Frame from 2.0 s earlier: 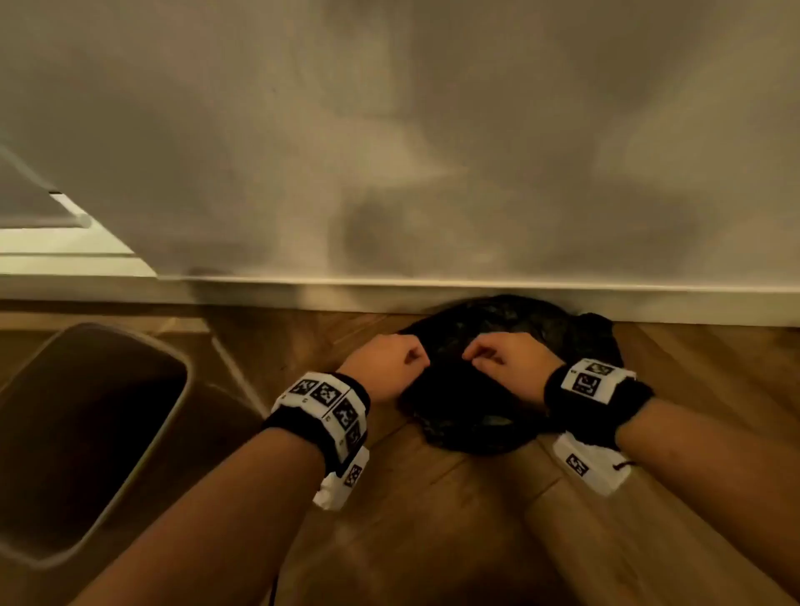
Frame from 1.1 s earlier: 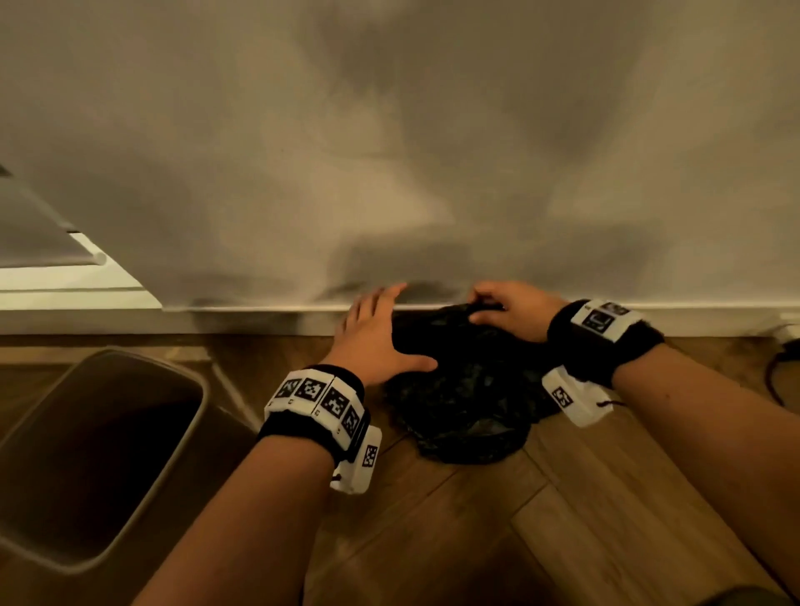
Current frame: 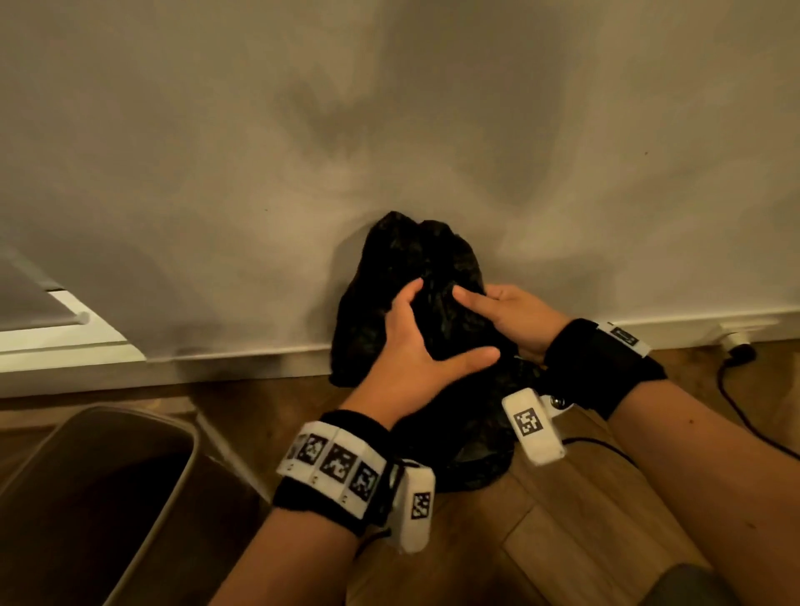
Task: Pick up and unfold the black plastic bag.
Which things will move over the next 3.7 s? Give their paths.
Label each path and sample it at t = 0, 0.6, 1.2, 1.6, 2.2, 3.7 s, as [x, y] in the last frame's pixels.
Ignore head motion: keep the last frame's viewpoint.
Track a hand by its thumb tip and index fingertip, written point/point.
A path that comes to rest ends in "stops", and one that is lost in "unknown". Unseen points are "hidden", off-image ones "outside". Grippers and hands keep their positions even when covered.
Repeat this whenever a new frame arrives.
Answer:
black plastic bag: [419, 344] [461, 417] [457, 388] [451, 380] [444, 414] [452, 382]
left hand: [491, 355]/[432, 281] [338, 338]/[328, 341] [409, 313]/[418, 321] [383, 269]/[328, 240] [389, 290]/[384, 308] [421, 290]/[411, 282]
right hand: [454, 294]/[440, 310] [531, 253]/[523, 279] [459, 302]/[449, 295] [447, 315]/[435, 305] [454, 266]/[444, 282] [461, 304]/[456, 299]

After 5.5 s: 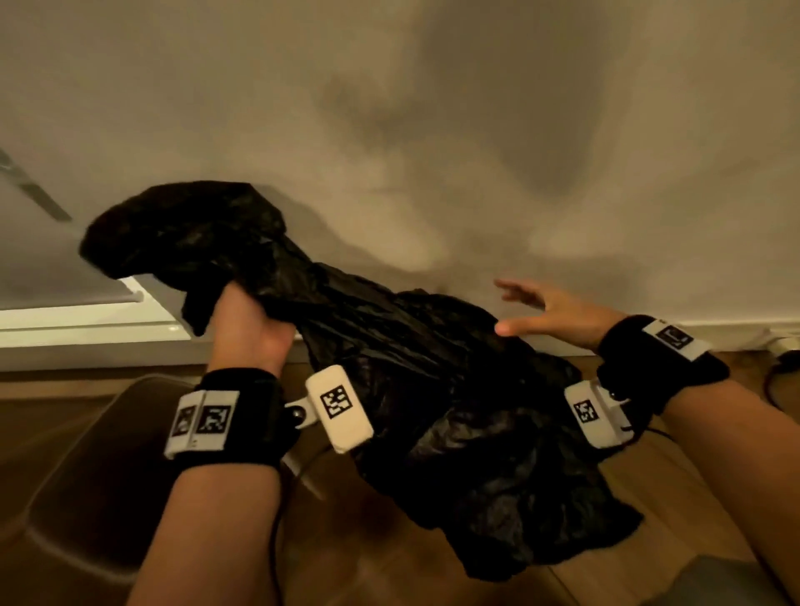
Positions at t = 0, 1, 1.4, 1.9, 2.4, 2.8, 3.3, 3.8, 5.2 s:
black plastic bag: [381, 356] [389, 294] [307, 265] [329, 275] [406, 298] [426, 277] [468, 290] [455, 311] [463, 317]
left hand: [257, 249]/[278, 231] [340, 217]/[354, 209] [224, 193]/[232, 190] [218, 200]/[236, 205] [356, 267]/[360, 272] [376, 218]/[397, 229] [343, 238]/[380, 245] [443, 300]/[462, 301] [379, 261]/[424, 297]
right hand: [494, 328]/[493, 285] [419, 353]/[424, 255] [466, 378]/[462, 376] [505, 359]/[509, 356] [469, 236]/[462, 254] [461, 250]/[447, 243] [562, 205]/[541, 214] [476, 229]/[509, 217] [549, 210]/[510, 225]

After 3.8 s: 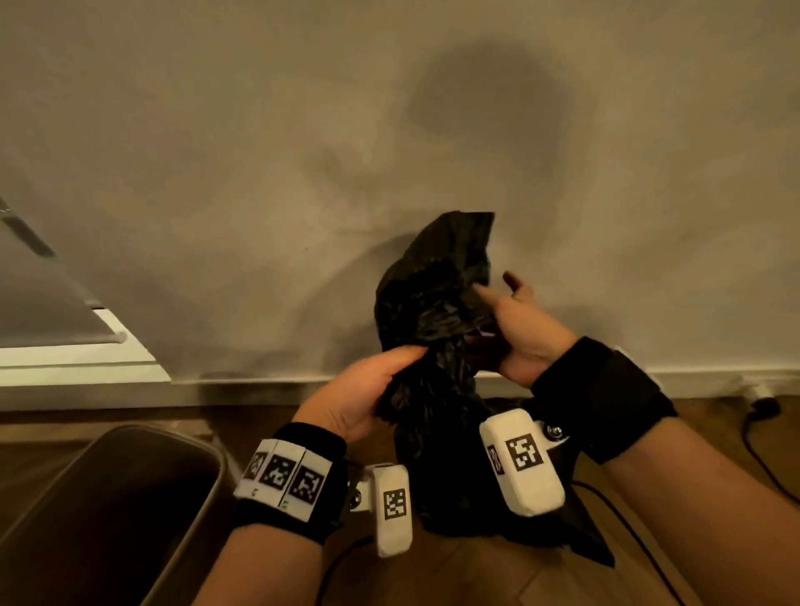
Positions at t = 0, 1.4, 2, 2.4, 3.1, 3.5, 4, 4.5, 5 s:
black plastic bag: [444, 362] [451, 369] [461, 383] [429, 366] [456, 396] [427, 369] [426, 367] [429, 381] [393, 369]
left hand: [432, 353]/[451, 353] [371, 315]/[414, 349] [402, 319]/[422, 337] [395, 336]/[401, 333] [444, 342]/[425, 333] [373, 325]/[370, 335] [360, 354]/[351, 380] [373, 348]/[380, 342] [320, 330]/[331, 326]
right hand: [464, 285]/[495, 272] [531, 268]/[495, 280] [518, 271]/[494, 276] [425, 315]/[453, 278] [440, 323]/[446, 294] [485, 289]/[488, 273] [484, 297]/[477, 295] [492, 301]/[485, 300] [417, 409]/[440, 418]

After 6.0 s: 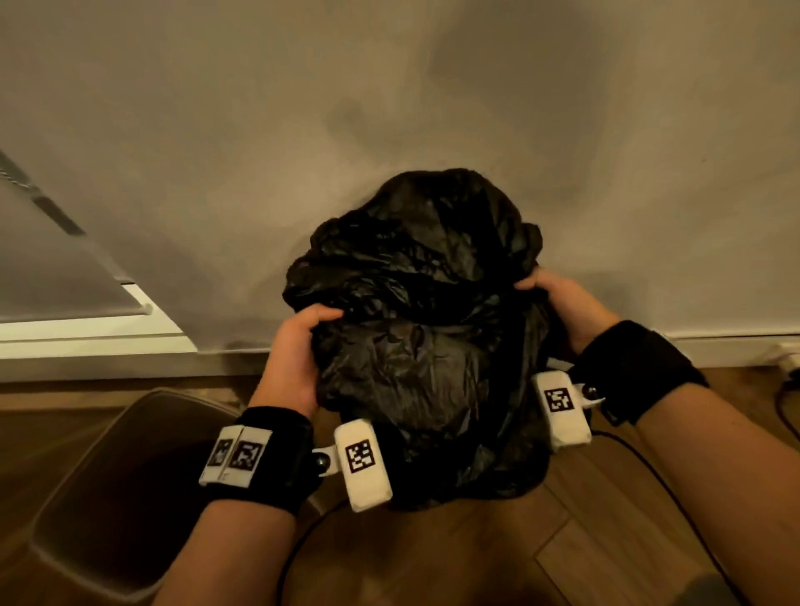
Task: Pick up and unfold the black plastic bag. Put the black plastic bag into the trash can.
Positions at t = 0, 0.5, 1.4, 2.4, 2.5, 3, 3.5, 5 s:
black plastic bag: [425, 331] [441, 334] [429, 394] outside outside outside outside [101, 495]
left hand: [345, 304]/[370, 296] [388, 330]/[331, 275] [422, 355]/[399, 310] outside outside outside outside [67, 475]/[46, 421]
right hand: [514, 285]/[488, 277] [531, 280]/[511, 284] [468, 314]/[450, 294] [152, 470]/[110, 450] [84, 520]/[50, 492] outside/[26, 446] [48, 501]/[90, 431] [46, 442]/[114, 381]

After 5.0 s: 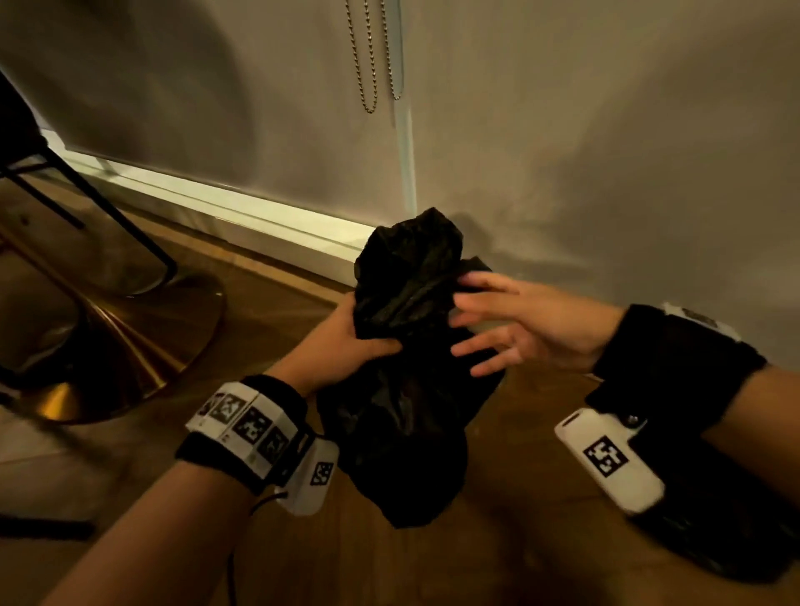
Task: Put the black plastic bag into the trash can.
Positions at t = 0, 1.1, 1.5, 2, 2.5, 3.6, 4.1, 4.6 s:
black plastic bag: [410, 369] [435, 411] [424, 419] [417, 411] [441, 427] [444, 437] [465, 487] [465, 483]
left hand: [403, 341]/[381, 292] [387, 425]/[347, 344] [406, 457]/[327, 361] [333, 343]/[317, 315] [368, 371]/[354, 382] [378, 390]/[372, 366] [416, 432]/[417, 408] [407, 428]/[411, 406]
right hand: [458, 309]/[454, 280] [467, 387]/[442, 308] [455, 441]/[510, 328] [454, 369]/[493, 318] [472, 390]/[485, 385] [442, 373]/[428, 392] [475, 422]/[487, 410] [438, 464]/[441, 482]

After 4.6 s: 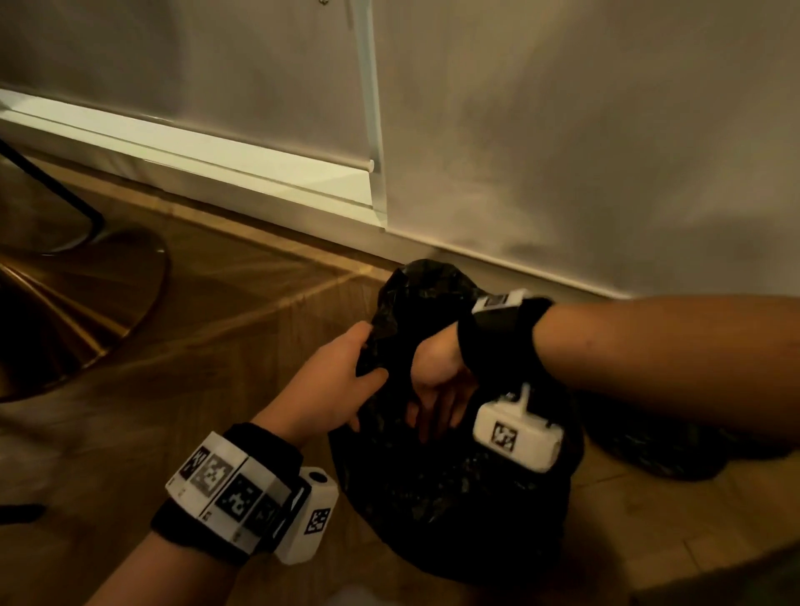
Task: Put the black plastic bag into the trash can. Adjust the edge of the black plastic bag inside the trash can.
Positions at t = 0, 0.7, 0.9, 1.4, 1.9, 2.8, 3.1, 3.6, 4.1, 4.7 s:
black plastic bag: [450, 419] [418, 375] [409, 363] [398, 348] [398, 347] [396, 337] [398, 338] [398, 333] [402, 332] [404, 330]
left hand: [388, 369]/[391, 346] [336, 304]/[334, 294] [324, 301]/[310, 316] [318, 358]/[336, 397] [292, 365]/[305, 370] [305, 368]/[335, 372] [299, 360]/[340, 369] [305, 363]/[333, 363] [300, 362]/[322, 365] [348, 410]/[362, 410]
right hand: [421, 403]/[423, 421] [451, 308]/[453, 306] [466, 281]/[483, 303] [486, 336]/[484, 367] [504, 334]/[498, 334] [489, 354]/[459, 354] [513, 327]/[459, 341] [496, 348]/[468, 345] [505, 336]/[486, 344] [457, 396]/[451, 408]

